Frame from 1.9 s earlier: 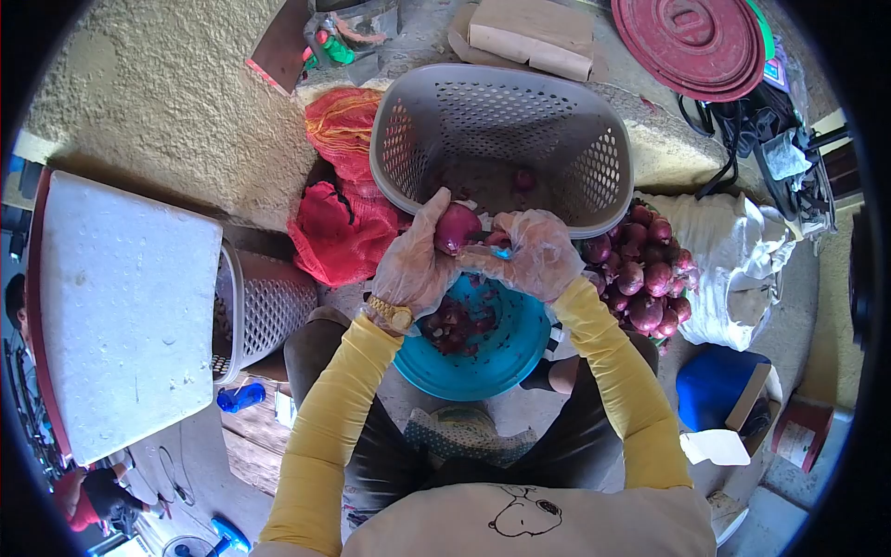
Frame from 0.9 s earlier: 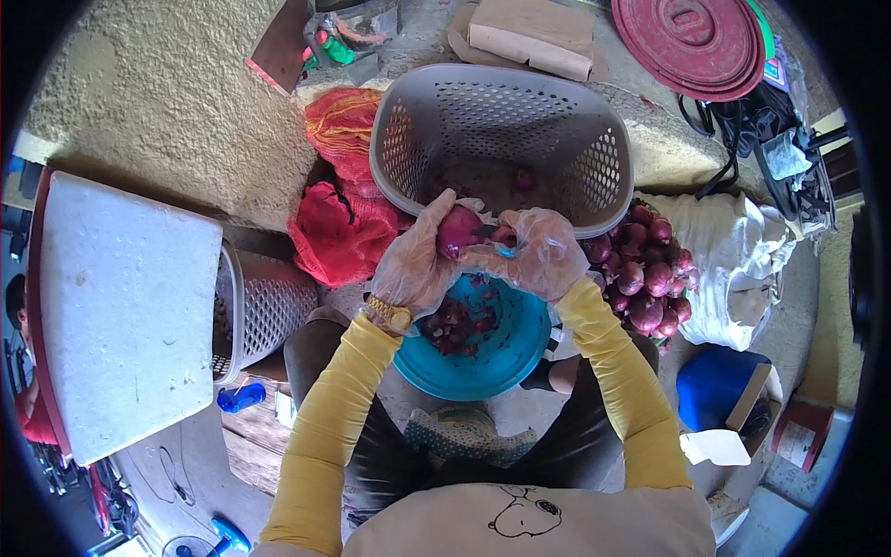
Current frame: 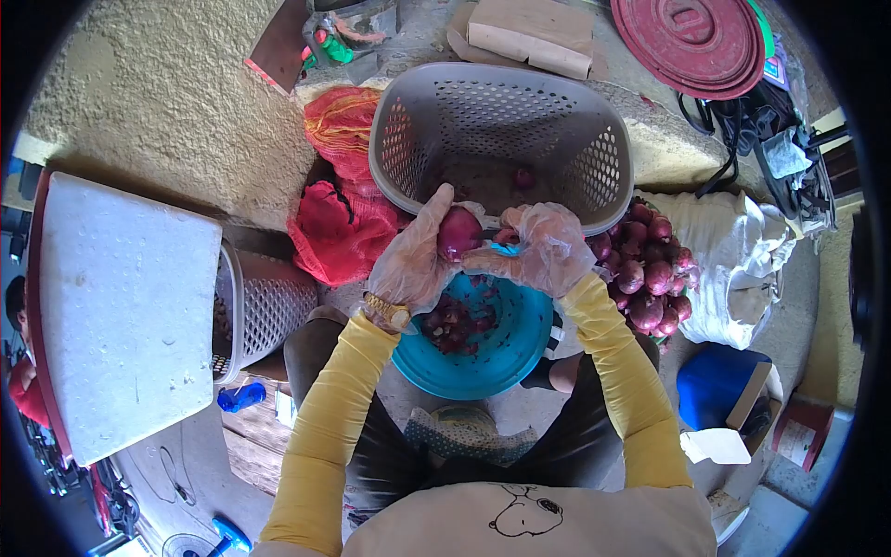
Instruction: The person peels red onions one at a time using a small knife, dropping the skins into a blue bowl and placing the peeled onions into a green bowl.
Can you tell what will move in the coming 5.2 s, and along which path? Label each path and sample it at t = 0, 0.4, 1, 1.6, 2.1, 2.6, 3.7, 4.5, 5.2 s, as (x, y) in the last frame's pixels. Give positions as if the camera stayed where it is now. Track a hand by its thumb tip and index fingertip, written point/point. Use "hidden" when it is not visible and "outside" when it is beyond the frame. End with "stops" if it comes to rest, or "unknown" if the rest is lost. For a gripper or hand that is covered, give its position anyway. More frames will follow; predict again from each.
red onion: (459, 234) (465, 238) (464, 239) (464, 238) (459, 235) (458, 236) (443, 219) (441, 212) (439, 210)
small knife with blue handle: (500, 246) (498, 251) (496, 252) (500, 256) (498, 246) (498, 249) (487, 239) (481, 230) (482, 230)
left hand: (432, 194)/(468, 209) (450, 202)/(476, 208) (455, 260)/(470, 192) (449, 199)/(477, 207) (469, 229)/(480, 203) (467, 233)/(477, 203) (409, 179)/(438, 180) (390, 178)/(439, 178) (386, 177)/(437, 174)
right hand: (480, 268)/(507, 229) (478, 276)/(504, 229) (475, 281)/(510, 237) (469, 279)/(499, 239) (473, 273)/(511, 233) (470, 275)/(510, 235) (454, 260)/(499, 230) (448, 253)/(498, 200) (447, 244)/(493, 219)

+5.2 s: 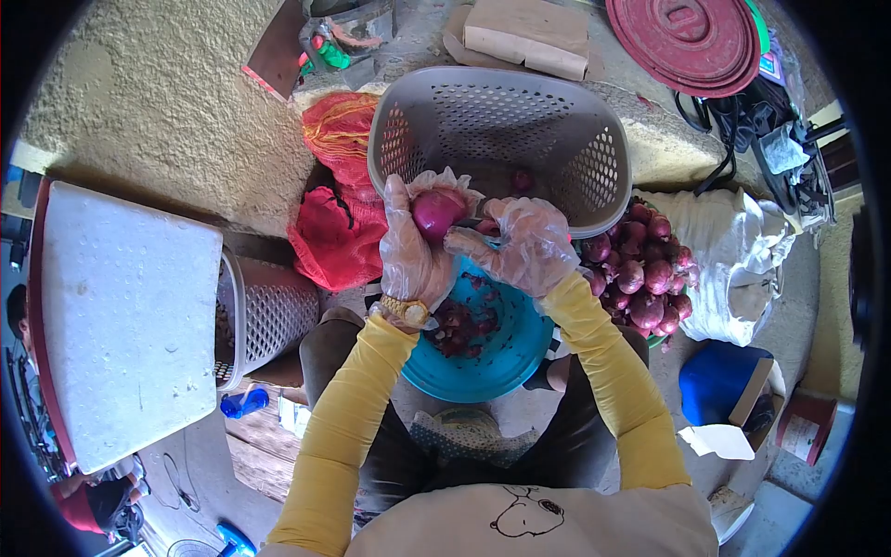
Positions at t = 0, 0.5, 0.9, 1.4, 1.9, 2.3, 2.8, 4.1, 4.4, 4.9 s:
red onion: (439, 214) (432, 210) (432, 211) (432, 211) (435, 211) (437, 211) (437, 211) (438, 216) (448, 217) (456, 222)
left hand: (385, 183)/(436, 179) (378, 182)/(423, 173) (378, 181)/(427, 172) (379, 180)/(427, 169) (380, 182)/(425, 170) (383, 181)/(429, 171) (380, 181)/(429, 171) (388, 181)/(432, 173) (403, 181)/(448, 179) (441, 191)/(457, 186)
right hand: (447, 249)/(492, 223) (448, 243)/(495, 222) (449, 246)/(490, 219) (450, 247)/(491, 220) (453, 243)/(488, 218) (453, 245)/(487, 221) (453, 247)/(486, 215) (458, 243)/(481, 214) (460, 250)/(493, 215) (473, 258)/(508, 216)

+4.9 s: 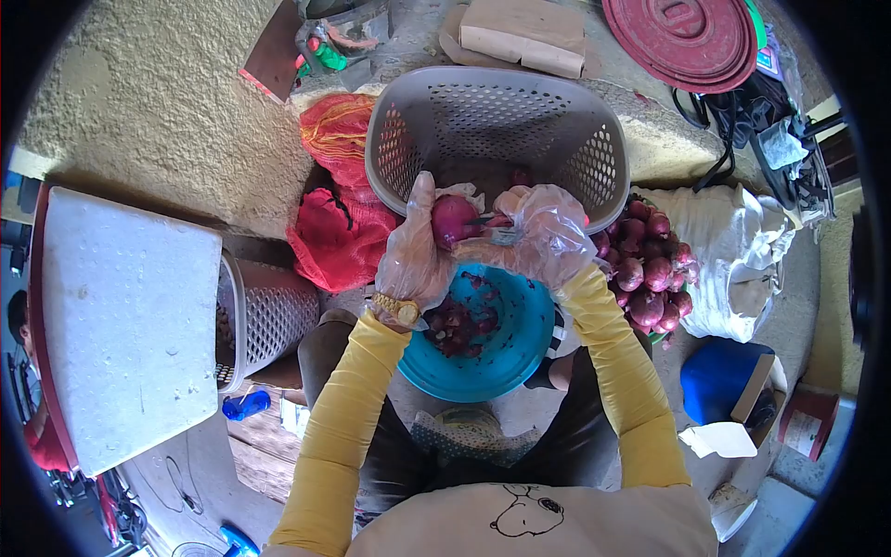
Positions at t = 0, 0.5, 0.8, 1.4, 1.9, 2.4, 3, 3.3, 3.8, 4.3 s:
red onion: (454, 221) (455, 221) (456, 221) (455, 221) (456, 221) (450, 221) (453, 221) (454, 222) (454, 222) (440, 210)
small knife with blue handle: (494, 230) (492, 233) (492, 237) (494, 232) (494, 239) (498, 242) (493, 235) (493, 237) (494, 247) (490, 271)
left hand: (438, 191)/(454, 185) (417, 177)/(461, 187) (421, 175)/(462, 186) (421, 176)/(461, 187) (425, 184)/(457, 191) (415, 178)/(459, 189) (416, 177)/(458, 189) (417, 177)/(458, 189) (418, 176)/(461, 190) (404, 183)/(440, 183)
right hand: (471, 258)/(506, 215) (477, 261)/(502, 216) (469, 260)/(501, 223) (471, 262)/(503, 215) (473, 259)/(499, 214) (466, 265)/(501, 234) (466, 264)/(502, 216) (467, 262)/(498, 216) (462, 259)/(488, 229) (469, 302)/(495, 270)

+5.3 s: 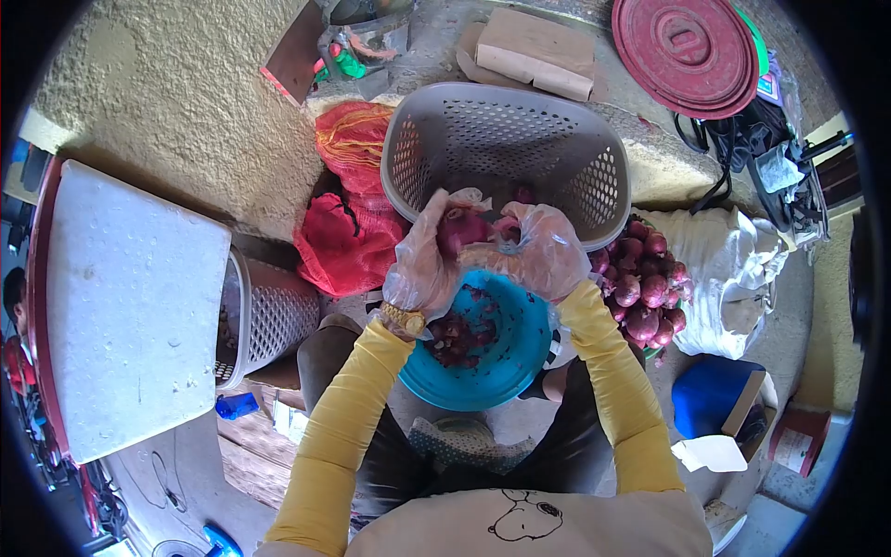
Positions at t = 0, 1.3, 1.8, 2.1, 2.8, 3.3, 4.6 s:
left hand: (448, 209)/(473, 199) (429, 190)/(470, 204) (438, 191)/(480, 210) stops
right hand: (471, 265)/(501, 223) (468, 278)/(492, 240) (474, 275)/(502, 231) (471, 270)/(499, 237) (474, 270)/(504, 226) (471, 263)/(500, 244) (467, 267)/(496, 235)

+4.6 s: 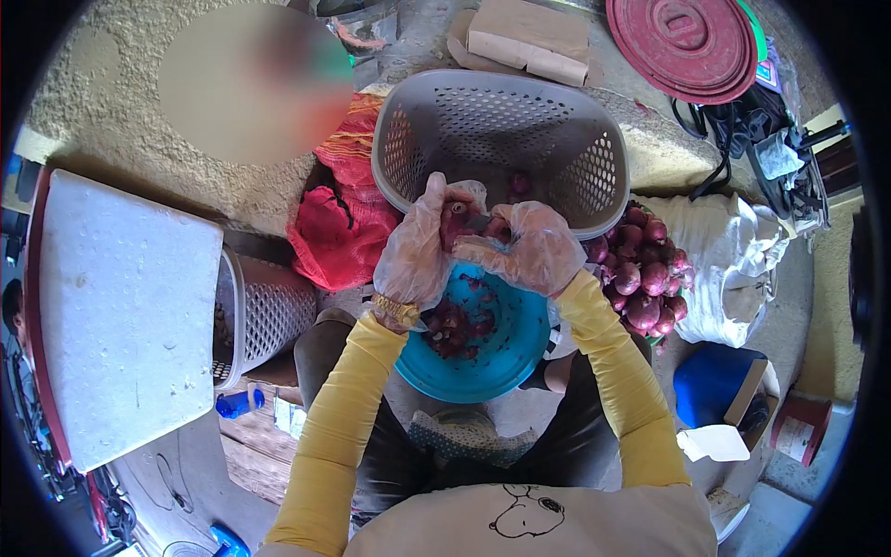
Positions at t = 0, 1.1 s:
small knife with blue handle: (490, 235) (492, 274)
left hand: (428, 181)/(472, 200) (410, 178)/(454, 196)
right hand: (461, 259)/(490, 224) (463, 294)/(486, 266)

